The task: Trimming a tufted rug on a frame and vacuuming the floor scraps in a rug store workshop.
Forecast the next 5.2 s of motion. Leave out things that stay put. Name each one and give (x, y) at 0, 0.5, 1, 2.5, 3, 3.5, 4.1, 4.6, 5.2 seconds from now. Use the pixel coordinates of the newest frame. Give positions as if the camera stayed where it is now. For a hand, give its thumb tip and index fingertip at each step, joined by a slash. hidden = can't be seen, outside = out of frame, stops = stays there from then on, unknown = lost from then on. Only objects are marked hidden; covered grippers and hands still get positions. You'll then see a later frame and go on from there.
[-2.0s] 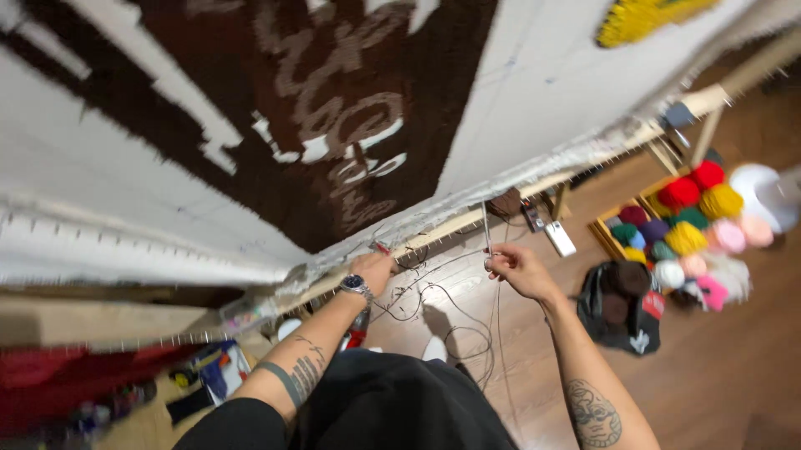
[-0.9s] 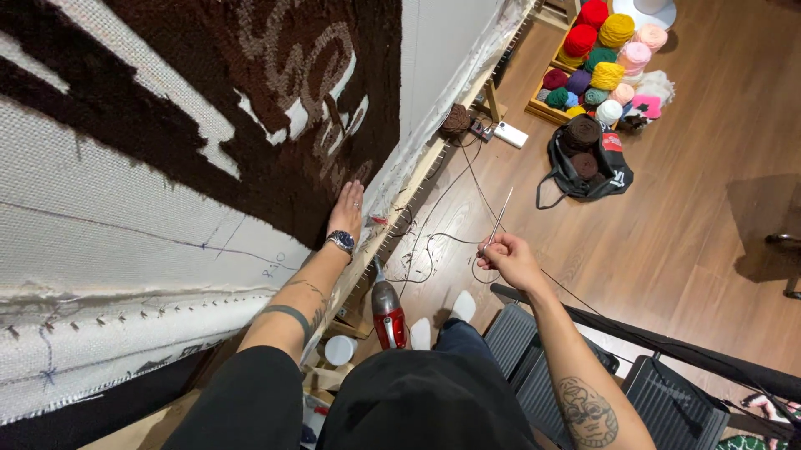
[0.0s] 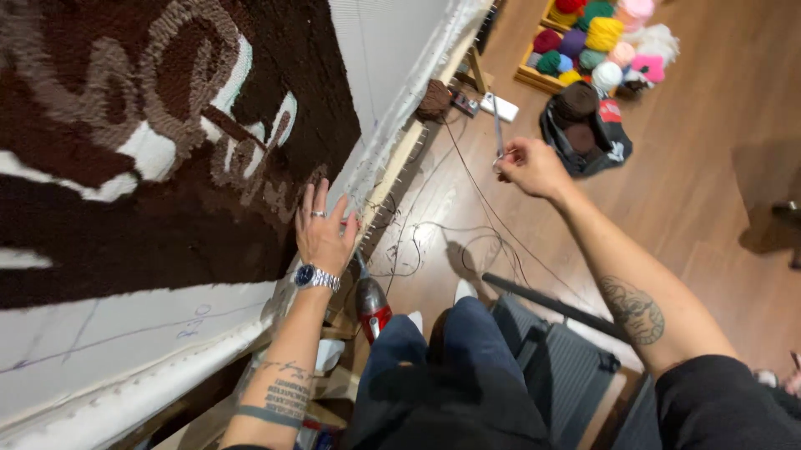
silver metal scissors: (499, 138) (387, 148) (345, 155) (357, 202) (352, 210) (349, 211) (337, 204) (337, 201) (341, 194)
left hand: (353, 216)/(347, 204) (346, 195)/(330, 176) (325, 179)/(308, 174) (364, 218)/(362, 211) (360, 218)/(355, 214) (355, 217)/(349, 213) (341, 218)/(334, 214) (339, 221)/(332, 217) (327, 205)/(315, 199)
right hand: (500, 165)/(505, 162) (387, 144)/(385, 124) (362, 156)/(358, 142) (359, 199)/(354, 200) (368, 223)/(363, 214) (357, 221)/(355, 206) (348, 214)/(348, 206) (347, 211)/(347, 208) (351, 205)/(350, 195)

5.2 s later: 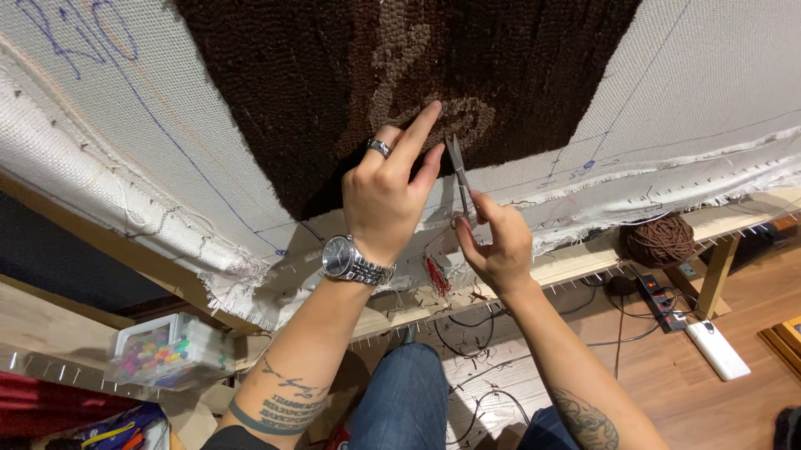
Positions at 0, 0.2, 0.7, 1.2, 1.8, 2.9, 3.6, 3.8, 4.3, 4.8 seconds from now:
silver metal scissors: (463, 185) (460, 179) (461, 180) (461, 174) (482, 190) (488, 208) (508, 179) (510, 178) (511, 175) (499, 165)
left hand: (438, 147)/(432, 105) (437, 149)/(433, 101) (435, 147)/(431, 99) (437, 148)/(433, 100) (449, 138)/(450, 119) (477, 225)/(468, 238) (436, 148)/(442, 86) (435, 150)/(442, 87) stops
right hand: (461, 219)/(476, 192) (457, 213)/(472, 184) (462, 216)/(477, 188) (461, 207)/(473, 181) (474, 222)/(498, 194) (463, 216)/(465, 188) (473, 151)/(479, 139) (477, 147)/(482, 136) (475, 143)/(477, 130) (467, 128)/(469, 119)

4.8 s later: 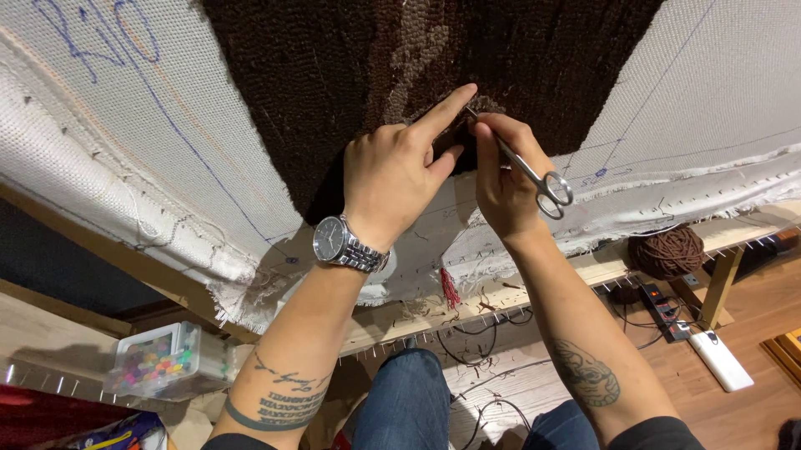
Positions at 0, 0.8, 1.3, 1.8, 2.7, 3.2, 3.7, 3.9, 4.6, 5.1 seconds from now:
silver metal scissors: (519, 162) (537, 168) (537, 167) (536, 167) (538, 160) (536, 156) (543, 161) (538, 158) (532, 158) (540, 161)
left hand: (457, 152)/(468, 81) (455, 151)/(468, 81) (455, 151)/(468, 81) (456, 154)/(468, 81) (468, 155)/(473, 82) (471, 143)/(486, 76) (462, 124)/(478, 68) stops
right hand: (487, 126)/(489, 117) (498, 133)/(497, 125) (499, 134)/(496, 125) (497, 132)/(495, 122) (504, 123)/(500, 115) (501, 119)/(497, 113) (507, 125)/(502, 118) (502, 120)/(495, 116) (498, 116)/(493, 113) (501, 122)/(497, 118)

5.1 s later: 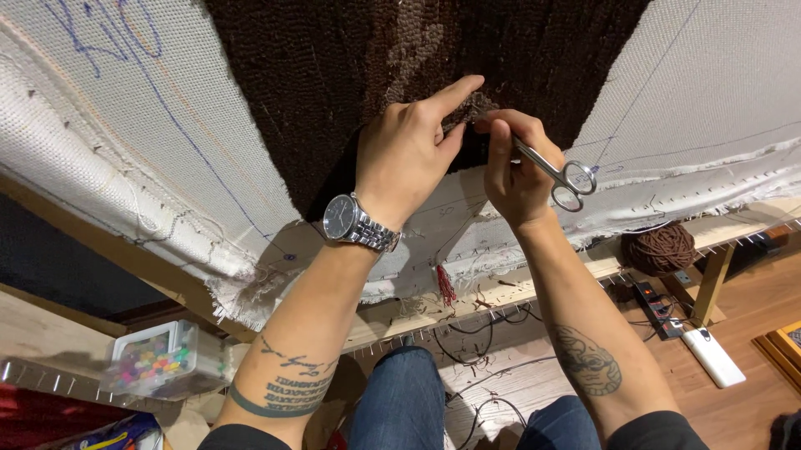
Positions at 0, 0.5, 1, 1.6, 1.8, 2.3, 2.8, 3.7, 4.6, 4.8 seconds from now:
silver metal scissors: (536, 157) (539, 159) (543, 161) (537, 159) (538, 157) (541, 157) (543, 157) (535, 148) (495, 193) (467, 202)
left hand: (462, 127)/(477, 71) (462, 128)/(477, 72) (462, 128)/(478, 72) (460, 129)/(477, 73) (462, 130)/(478, 72) (462, 130)/(479, 71) (463, 133)/(480, 74) (464, 141)/(480, 74) (483, 210)/(473, 193) (471, 219)/(469, 213)
right hand: (498, 120)/(493, 117) (501, 124)/(496, 118) (503, 126)/(499, 119) (498, 123)/(493, 117) (502, 122)/(497, 116) (506, 124)/(501, 117) (502, 122)/(497, 115) (497, 114)/(495, 108) (489, 173)/(497, 148) (480, 203)/(467, 167)

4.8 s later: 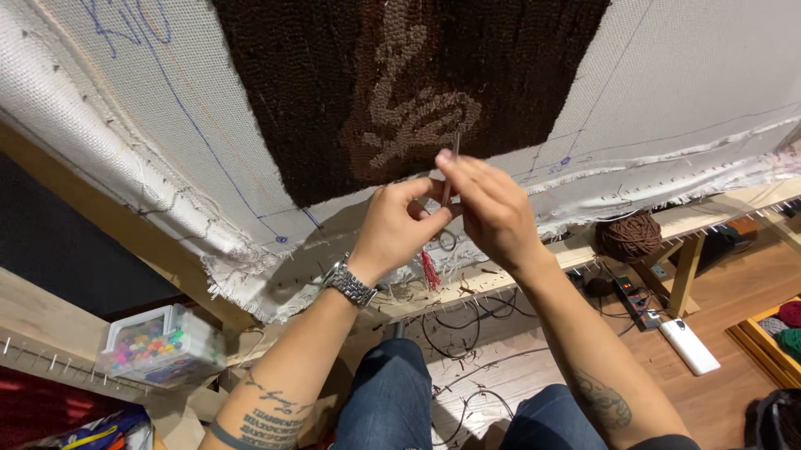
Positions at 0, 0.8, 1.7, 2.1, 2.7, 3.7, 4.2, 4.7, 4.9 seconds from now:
silver metal scissors: (448, 190) (476, 171) (482, 144) (499, 152) (537, 150) (381, 140) (376, 131) (385, 127) (383, 125)
left hand: (452, 206)/(451, 202) (469, 185)/(463, 161) (468, 195)/(457, 163) (463, 123)/(454, 100) (501, 133)/(490, 131) (327, 106)/(316, 93) (328, 103)/(321, 98) (312, 122)/(301, 135) (289, 128)/(268, 111)
right hand: (460, 191)/(447, 156) (464, 212)/(485, 182) (487, 180)/(493, 156) (496, 189)/(514, 163) (520, 189)/(548, 163) (404, 185)/(410, 152) (405, 173)/(402, 142) (399, 175)/(406, 137) (398, 169)/(402, 132)

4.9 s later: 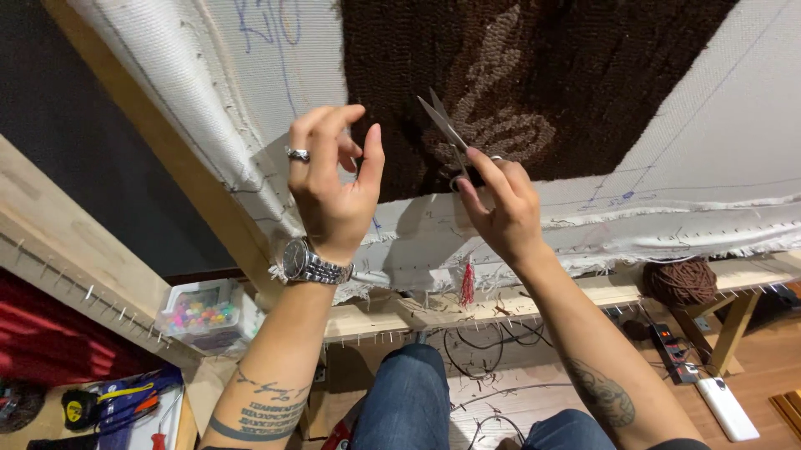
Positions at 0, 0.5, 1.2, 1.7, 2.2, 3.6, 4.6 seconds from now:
silver metal scissors: (454, 139) (490, 197) (449, 211) (471, 224) (492, 239) (490, 255) (520, 210)
left hand: (375, 131)/(363, 114) (397, 196)/(343, 147) (399, 219)/(361, 181) (416, 199)/(407, 182) (451, 238)/(438, 239) (484, 272)/(478, 278) (471, 179)/(476, 150)
right hand: (460, 182)/(474, 148) (496, 224)/(503, 203) (463, 243)/(464, 217) (480, 256)/(487, 227) (507, 264)/(507, 241) (492, 262)/(488, 233) (493, 185)/(494, 177)

